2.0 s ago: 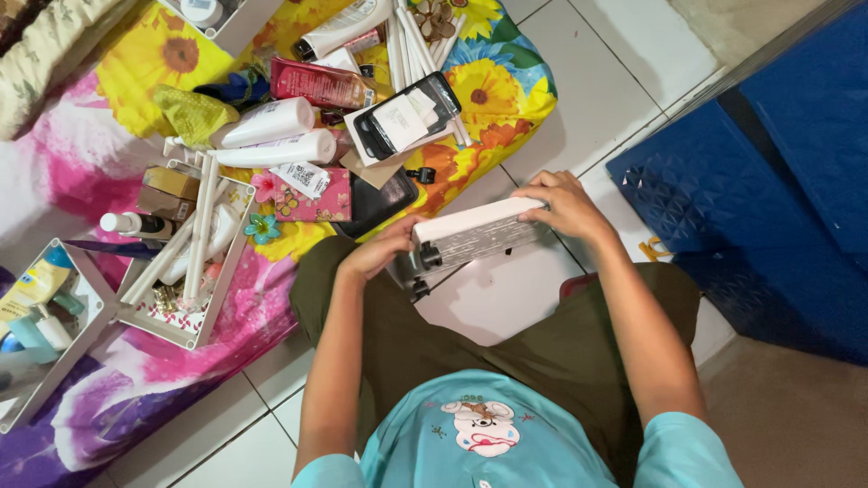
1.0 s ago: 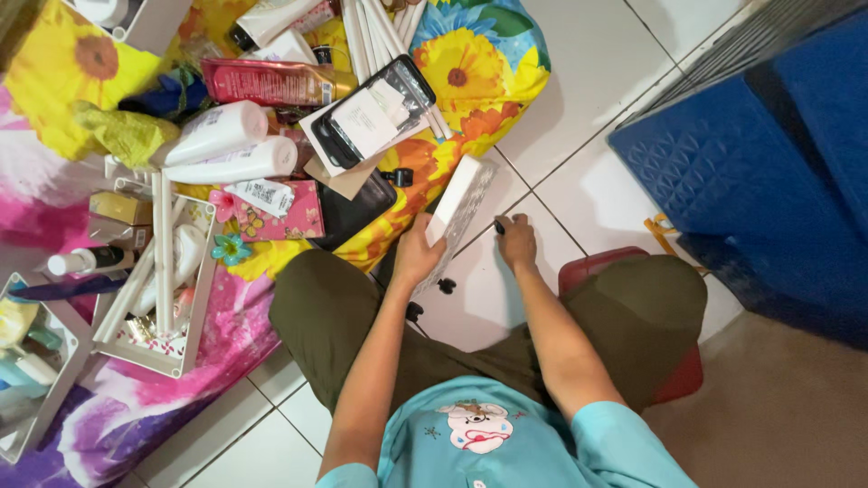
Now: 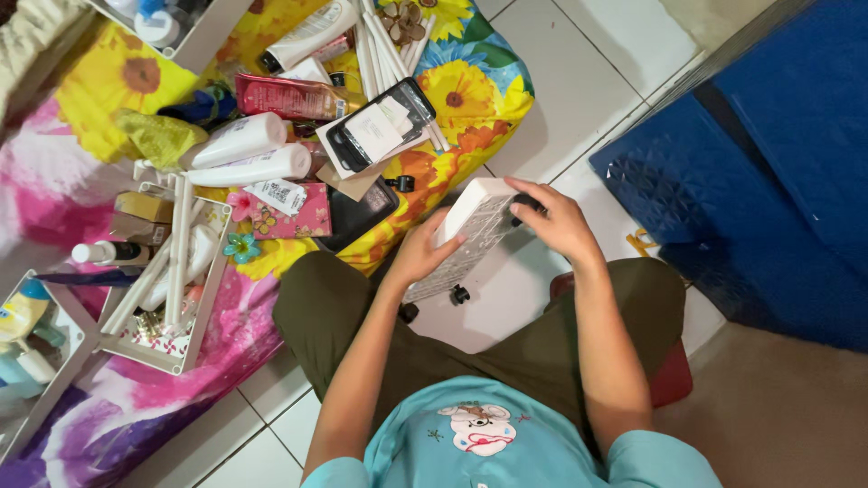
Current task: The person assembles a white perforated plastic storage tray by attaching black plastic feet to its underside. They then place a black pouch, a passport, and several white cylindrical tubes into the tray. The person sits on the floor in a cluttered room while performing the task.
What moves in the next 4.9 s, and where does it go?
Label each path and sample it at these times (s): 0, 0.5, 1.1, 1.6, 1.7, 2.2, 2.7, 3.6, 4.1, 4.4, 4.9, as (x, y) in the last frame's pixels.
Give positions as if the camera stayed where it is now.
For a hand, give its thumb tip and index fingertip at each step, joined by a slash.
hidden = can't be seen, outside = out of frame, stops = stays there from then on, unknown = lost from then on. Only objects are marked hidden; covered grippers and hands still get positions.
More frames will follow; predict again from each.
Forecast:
white perforated plastic tray: (464, 239) (468, 251) (463, 257) (454, 246) (455, 250) (461, 241) (455, 247) (453, 238) (447, 239) stops
black caster wheel: (523, 207) (499, 225) (483, 238) (479, 235) (483, 237) (484, 238) (475, 237) (463, 235) (461, 234) (453, 238) (467, 236)
left hand: (462, 238)/(457, 210) (462, 241)/(449, 196) (461, 251)/(453, 202) (461, 249)/(451, 200) (461, 250)/(452, 202) (461, 254)/(461, 203) (458, 250)/(456, 199) (455, 243)/(439, 203) (447, 247)/(434, 207) stops
right hand: (515, 210)/(511, 180) (489, 239)/(493, 209) (470, 244)/(478, 218) (469, 243)/(483, 219) (468, 241)/(482, 222) (470, 234)/(482, 227) (467, 250)/(489, 232) (468, 249)/(469, 218) (475, 225)/(461, 244) (455, 269)/(456, 230) (466, 244)/(466, 223)

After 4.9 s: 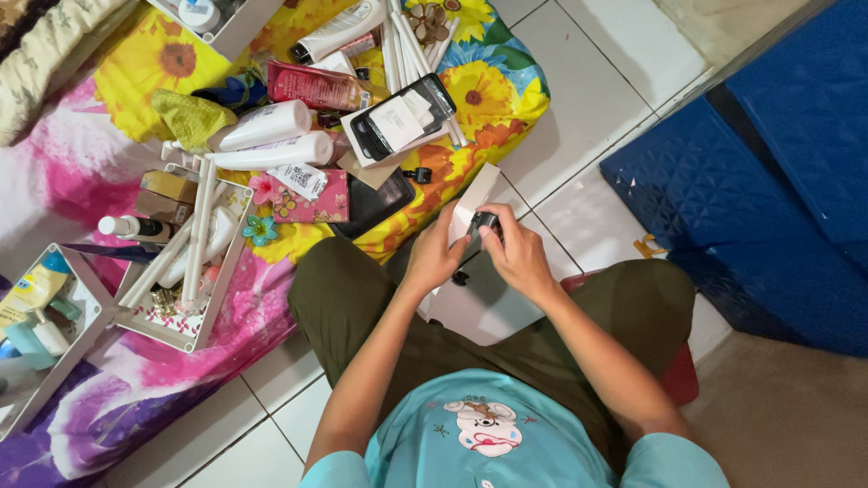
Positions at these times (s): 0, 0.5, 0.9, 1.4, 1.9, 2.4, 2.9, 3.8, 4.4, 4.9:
white perforated plastic tray: (462, 228) (464, 229) (468, 218) (481, 230) (481, 238) (469, 231) (463, 229) (467, 239) (462, 242) (460, 247)
black caster wheel: (484, 222) (482, 227) (491, 222) (454, 250) (440, 286) (431, 292) (430, 290) (430, 302) (427, 301) (437, 305)
black caster wheel: (420, 175) (420, 175) (420, 175) (420, 175) (420, 175) (416, 172) (435, 167) (445, 219) (446, 224) (455, 219)
left hand: (467, 238)/(457, 198) (465, 241)/(458, 203) (468, 240)/(459, 200) (451, 254)/(449, 225) (456, 246)/(458, 225) (441, 221)/(436, 208) (440, 218)/(432, 203) (446, 232)/(437, 201) (444, 233)/(434, 201) (450, 235)/(437, 201)
right hand: (483, 230)/(484, 210) (474, 238)/(489, 215) (486, 217)/(482, 232) (514, 195)/(524, 157) (486, 212)/(478, 185) (425, 186)/(412, 166) (439, 180)/(430, 162) (447, 235)/(447, 212) (450, 242)/(454, 212) (455, 225)/(462, 213)

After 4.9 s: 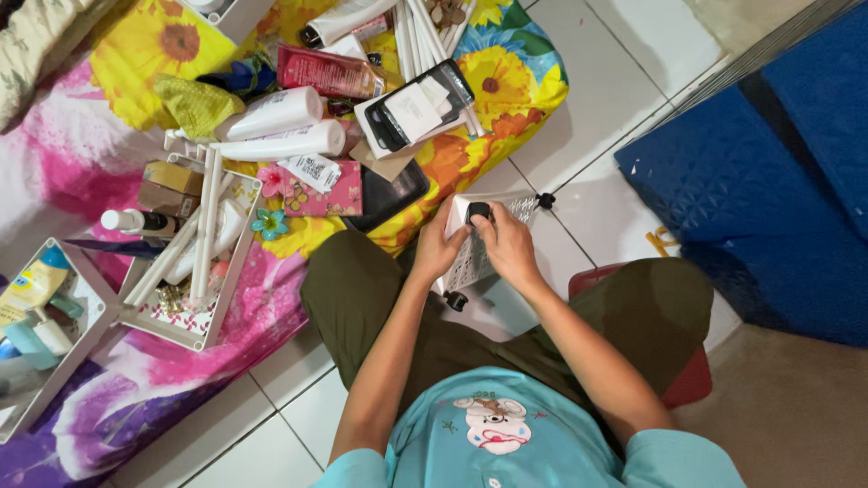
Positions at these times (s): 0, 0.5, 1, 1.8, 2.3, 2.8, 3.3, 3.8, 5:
white perforated plastic tray: (480, 241) (475, 244) (475, 244) (478, 242) (509, 228) (505, 239) (504, 240) (501, 241) (496, 242)
black caster wheel: (479, 213) (476, 208) (475, 213) (478, 179) hidden hidden hidden hidden hidden
left hand: (470, 229)/(456, 193) (468, 224)/(454, 192) (466, 225)/(454, 192) (469, 205)/(463, 213) (469, 220)/(457, 206) (455, 248)/(446, 235) (456, 249)/(442, 236) (452, 237)/(446, 221) (325, 189)/(322, 185)
right hand: (477, 218)/(484, 206) (482, 237)/(476, 206) (471, 220)/(485, 204) (470, 249)/(490, 221) (553, 215)/(562, 190) (558, 219)/(562, 197) (546, 226)/(568, 193) (490, 230)/(486, 213) (397, 188)/(414, 179)

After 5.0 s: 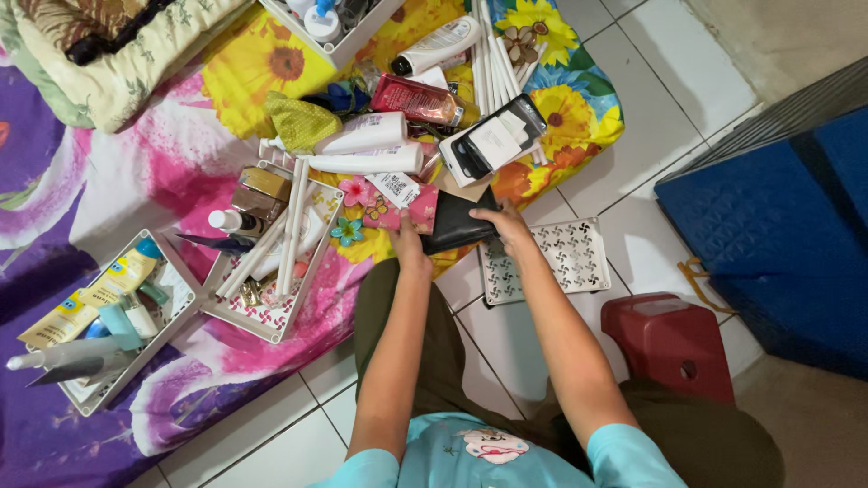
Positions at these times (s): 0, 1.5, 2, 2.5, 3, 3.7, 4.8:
black pouch: (458, 220) (538, 272) (563, 269) (530, 276) (524, 268) (538, 265) (521, 266)
pink floral envelope: (403, 207) (487, 260) (492, 279) (492, 278) (493, 274) stops
left hand: (403, 205)/(397, 201) (478, 268)/(472, 249) (487, 281)/(478, 275) (483, 277)/(482, 277) (483, 274)/(484, 272) stops
right hand: (471, 210)/(483, 202) (547, 274)/(554, 258) (575, 272)/(584, 256) (531, 272)/(528, 250) (525, 256)/(548, 242) (538, 259)/(563, 241) (516, 267)/(529, 246)

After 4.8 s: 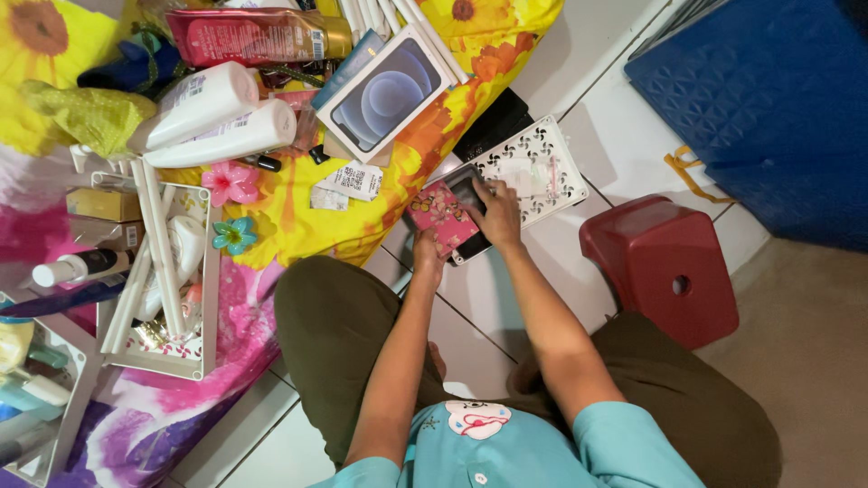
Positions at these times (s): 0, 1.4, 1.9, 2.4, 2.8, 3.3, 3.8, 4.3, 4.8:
pink floral envelope: (443, 217) (466, 217) (505, 191) (517, 189) stops
folded white paper: (522, 180) (525, 192) (536, 203) (545, 197) (542, 199) (525, 186) (515, 186) stops
left hand: (435, 223)/(433, 213) (464, 229)/(459, 225) (506, 203)/(498, 192) (477, 251)/(450, 194) (478, 248)/(466, 189) (476, 250)/(466, 189) (479, 210)/(462, 176) (483, 144)/(469, 137) (486, 136)/(468, 132)
right hand: (464, 208)/(474, 179) (528, 179)/(536, 165) (520, 189)/(528, 183) (529, 181)/(547, 164) (528, 183)/(544, 170) (528, 172)/(537, 158) (521, 161)/(530, 147) (511, 105)/(525, 87) (509, 112)/(529, 91)

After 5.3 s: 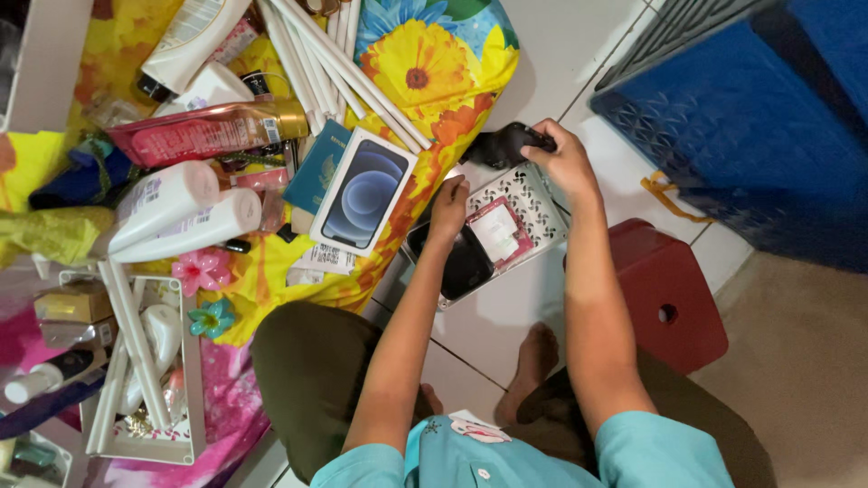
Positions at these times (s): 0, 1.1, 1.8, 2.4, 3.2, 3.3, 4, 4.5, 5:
pink floral envelope: (500, 235) (500, 235) (500, 235) (500, 235) (500, 235) (500, 235) (502, 239) (483, 240) (480, 246)
folded white paper: (496, 232) (496, 232) (496, 232) (496, 232) (496, 232) (496, 232) (497, 233) (470, 229) (470, 238)
black smartphone: (507, 146) (483, 251) (458, 252) (525, 212) (530, 205) (530, 205) (530, 207) (527, 211) (516, 205)
left hand: (468, 181)/(465, 176) (453, 266)/(462, 262) (429, 247)/(418, 228) (477, 249)/(464, 215) (493, 265)/(490, 232) (493, 255)/(485, 225) (493, 244)/(470, 208) (472, 245)/(450, 220) (471, 255)/(451, 226)
right hand: (521, 151)/(530, 139) (489, 223)/(496, 204) (489, 266)/(493, 242) (530, 223)/(537, 210) (552, 210)/(553, 192) (554, 210)/(554, 192) (554, 213)/(555, 196) (546, 214)/(549, 200) (521, 224)/(535, 201)

